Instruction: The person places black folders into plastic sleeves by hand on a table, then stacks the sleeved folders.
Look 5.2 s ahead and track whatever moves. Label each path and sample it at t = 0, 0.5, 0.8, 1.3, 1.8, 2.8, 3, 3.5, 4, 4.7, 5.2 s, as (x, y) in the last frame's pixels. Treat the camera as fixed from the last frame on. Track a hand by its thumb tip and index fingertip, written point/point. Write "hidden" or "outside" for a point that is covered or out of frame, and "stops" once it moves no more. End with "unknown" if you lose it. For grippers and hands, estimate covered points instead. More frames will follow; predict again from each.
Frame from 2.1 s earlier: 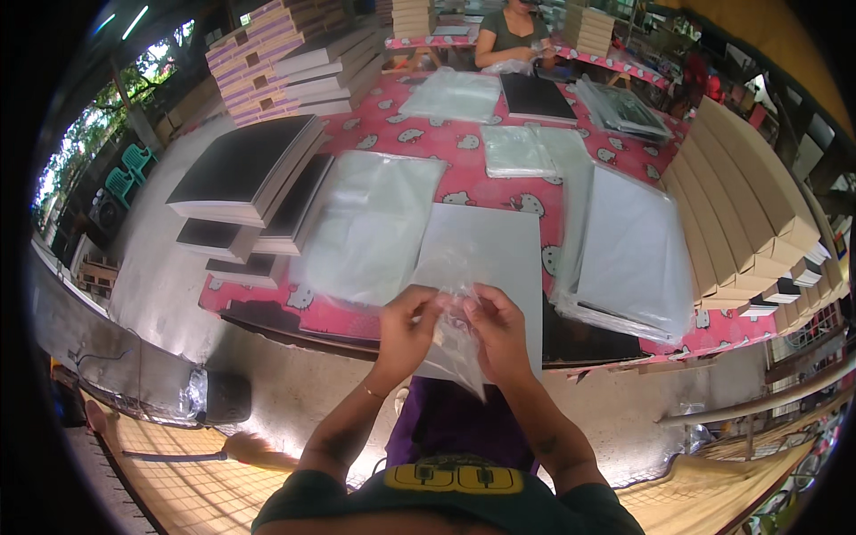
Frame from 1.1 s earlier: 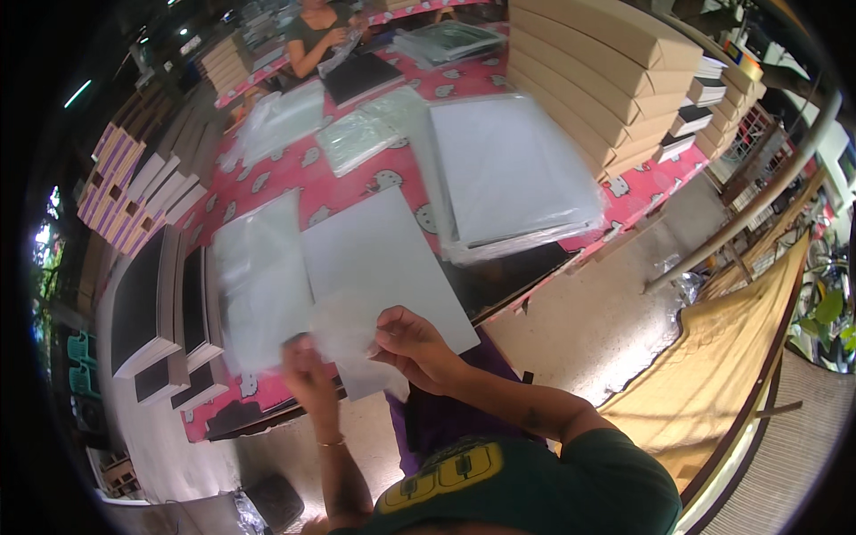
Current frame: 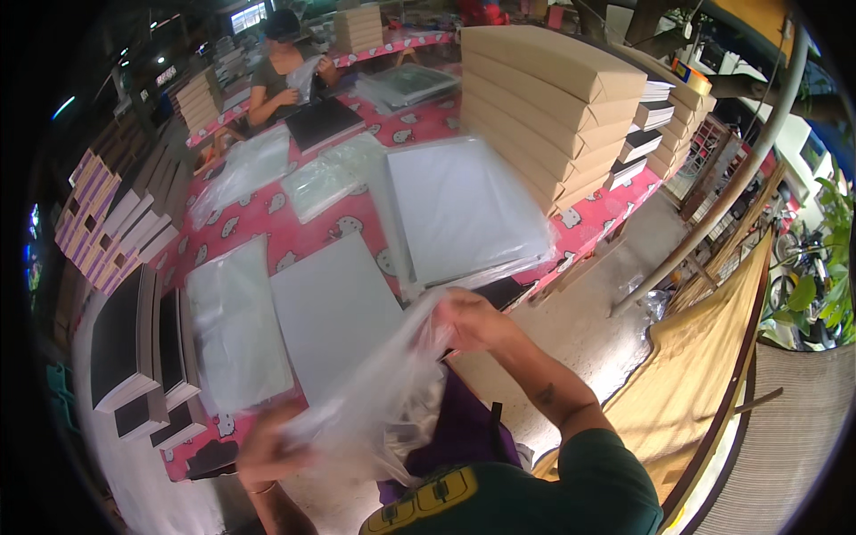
clear plastic sleeve: (374, 395) (389, 406) (409, 382) (369, 427) (396, 426) (338, 338) (203, 232) (374, 159) (440, 184) (447, 203) (447, 203)
black and white folder: (338, 314) (338, 314) (338, 314) (338, 314) (354, 340) (338, 330) (205, 230) (383, 155) (453, 177) (445, 202) (445, 202)
left hand: (320, 443)/(305, 429) (292, 428)/(310, 413) (330, 435)/(353, 432) (282, 443)/(290, 410) (334, 445)/(325, 430) (267, 371)/(253, 352) (199, 350)/(185, 330) (365, 300)/(371, 300) (360, 347)/(364, 344) (253, 375)/(250, 372) (250, 359)/(249, 354)
right hand: (437, 314)/(431, 339) (428, 368)/(421, 380) (443, 341)/(437, 350) (478, 385)/(449, 386) (457, 389)/(450, 363) (398, 278)/(381, 271) (414, 266)/(396, 259) (500, 207)/(493, 197) (535, 225)/(521, 215) (367, 357)/(357, 347) (299, 413)/(291, 401)

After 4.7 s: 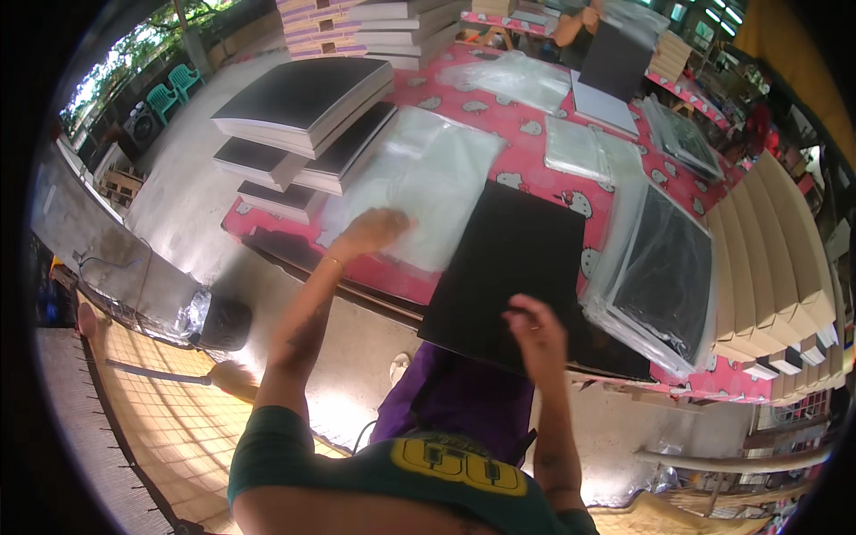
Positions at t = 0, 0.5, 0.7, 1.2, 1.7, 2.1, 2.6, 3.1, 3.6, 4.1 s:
clear plastic sleeve: (415, 187) (419, 188) (407, 198) (410, 219) (567, 253) (564, 273) (550, 298) (601, 322) (529, 325) (506, 309)
clear plastic sleeve: hidden hidden hidden (389, 201) (225, 161) (391, 195) (383, 228) (395, 220) (410, 214) (410, 214)
left hand: (404, 232)/(401, 227) (416, 220)/(418, 214) (408, 223)/(407, 219) (398, 186)/(398, 185) (177, 196)/(157, 183) (429, 245)/(427, 231) (317, 209)/(331, 215) (382, 262)/(383, 237) (467, 279)/(465, 285) (443, 294)/(466, 297)
right hand: (528, 317)/(526, 302) (421, 299)/(421, 283) (400, 271)/(405, 242) (391, 231)/(390, 217) (672, 263)/(655, 248) (541, 280)/(543, 260) (659, 315)/(652, 294) (602, 310)/(601, 307) (494, 314)/(501, 307) (535, 374)/(529, 357)

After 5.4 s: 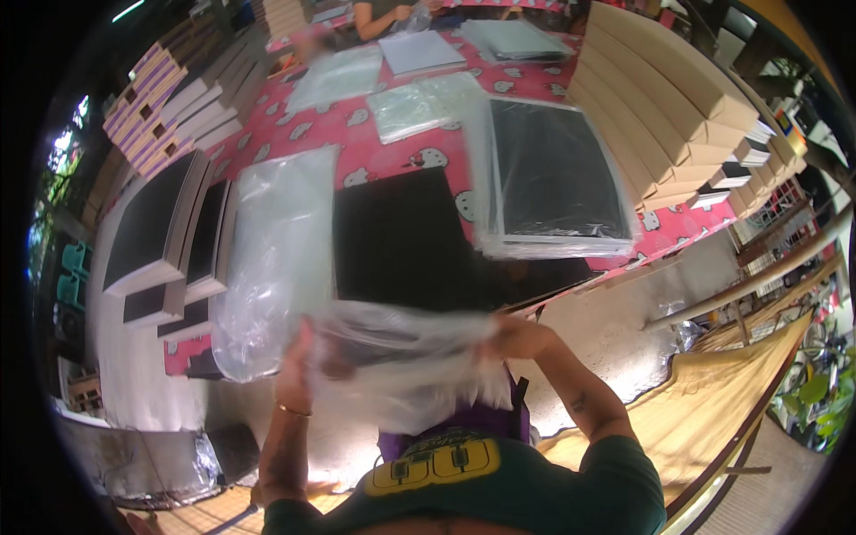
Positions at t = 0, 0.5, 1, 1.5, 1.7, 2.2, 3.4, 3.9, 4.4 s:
clear plastic sleeve: (404, 364) (424, 383) (424, 376) (345, 241) (346, 176) (367, 115) (521, 180) stops
black and white folder: (404, 254) (404, 254) (408, 273) (371, 235) (356, 173) (372, 116) (532, 176) stops
clear plastic sleeve: hidden hidden hidden hidden hidden hidden (262, 272) (354, 261) (390, 243)
left hand: (315, 339)/(349, 352) (323, 391)/(334, 366) (351, 387)/(346, 357) (215, 300)/(221, 265) (288, 279)/(289, 269) (324, 211)/(328, 200) (271, 274)/(274, 275) (325, 234)/(320, 259) (319, 228)/(334, 234)
right hand: (479, 343)/(472, 352) (515, 371)/(500, 366) (501, 353)/(498, 322) (553, 204)/(530, 165) (477, 217)/(467, 209) (547, 213)/(534, 203) (391, 305)/(387, 269) (397, 242)/(402, 235) (494, 172)/(494, 169)

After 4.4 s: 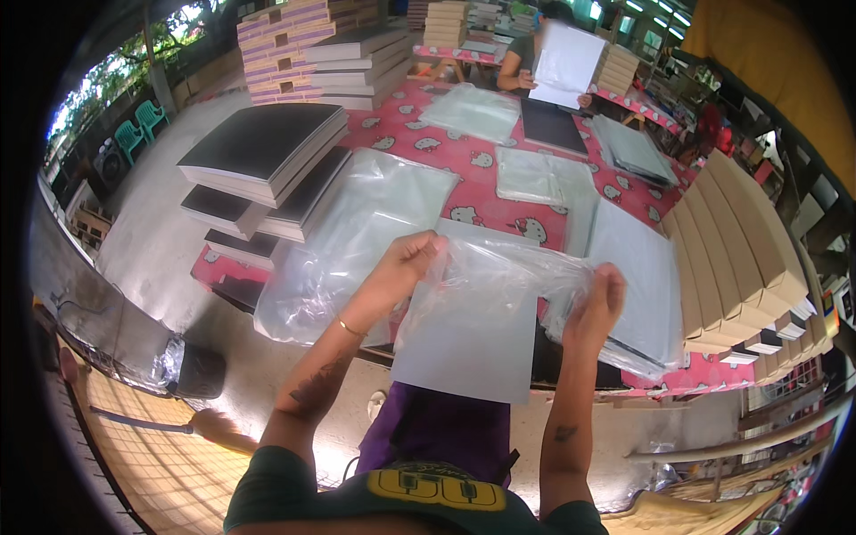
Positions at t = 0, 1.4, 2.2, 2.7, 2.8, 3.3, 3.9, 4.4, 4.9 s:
clear plastic sleeve: (495, 288) (478, 352) (470, 373) (444, 404) (450, 411) (463, 411) (501, 232) (492, 153) (632, 274)
black and white folder: (475, 310) (475, 310) (475, 310) (475, 310) (475, 310) (479, 338) (502, 232) (492, 154) (632, 274)
left hand: (442, 243)/(450, 255) (434, 334)/(434, 326) (426, 343)/(415, 353) (384, 381)/(403, 370) (381, 382)/(392, 363) (365, 384)/(371, 366) (404, 285)/(410, 280) (424, 204)/(426, 189) (574, 291)/(574, 294)
right hand: (601, 271)/(600, 268) (515, 349)/(509, 330) (558, 357)/(542, 359) (532, 424)/(524, 414) (519, 424)/(520, 406) (557, 419)/(560, 402) (552, 315)/(546, 312) (607, 309)/(599, 293) (666, 333)/(668, 331)

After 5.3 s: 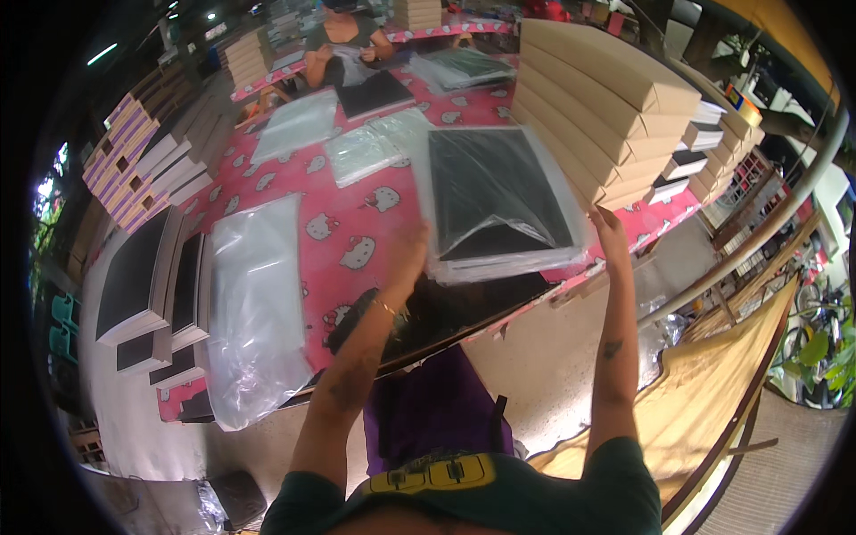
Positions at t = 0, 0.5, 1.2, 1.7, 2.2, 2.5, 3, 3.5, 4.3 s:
stack of plastic-sleeved folders: (498, 202) (484, 204) (457, 211) (407, 192) (476, 213) (484, 223) (458, 224) (437, 210) (438, 218)
left hand: (426, 223)/(421, 228) (431, 199)/(427, 209) (396, 262)/(387, 246) (342, 261)/(335, 228) (395, 268)/(389, 233) (398, 271)/(396, 239) (397, 273)/(391, 238) (358, 236)/(370, 210) (446, 77)/(438, 53)
right hand: (589, 210)/(594, 204) (534, 201)/(545, 208) (523, 262)/(524, 239) (490, 255)/(503, 215) (546, 280)/(555, 244) (569, 282)/(586, 239) (534, 204)/(516, 91) (501, 197)/(489, 89) (488, 189)/(484, 85)

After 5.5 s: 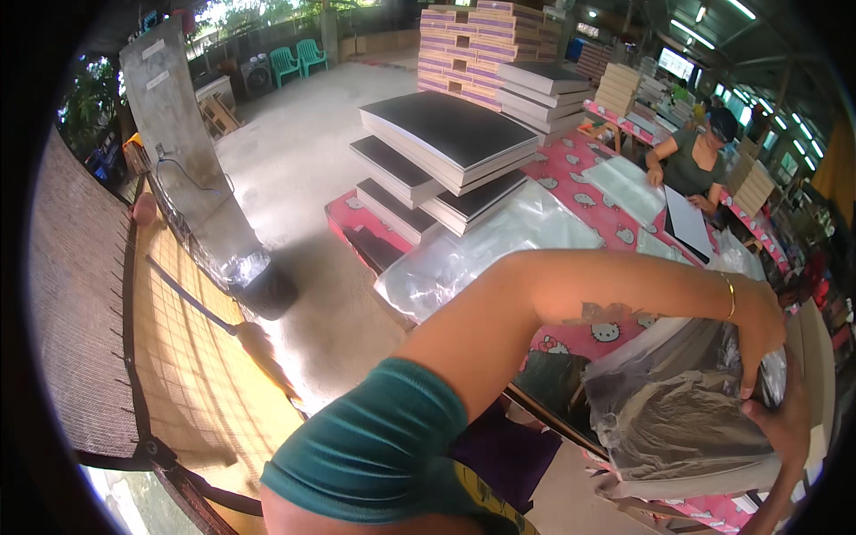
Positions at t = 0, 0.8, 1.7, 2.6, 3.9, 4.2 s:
stack of plastic-sleeved folders: (682, 395) (713, 400) (718, 417) (709, 401) (737, 398) (691, 397)
left hand: (741, 398)/(750, 350) (730, 367)/(766, 312) (720, 344)/(755, 317) (720, 333)/(763, 304) (753, 359)/(767, 312) (691, 410)/(723, 368)

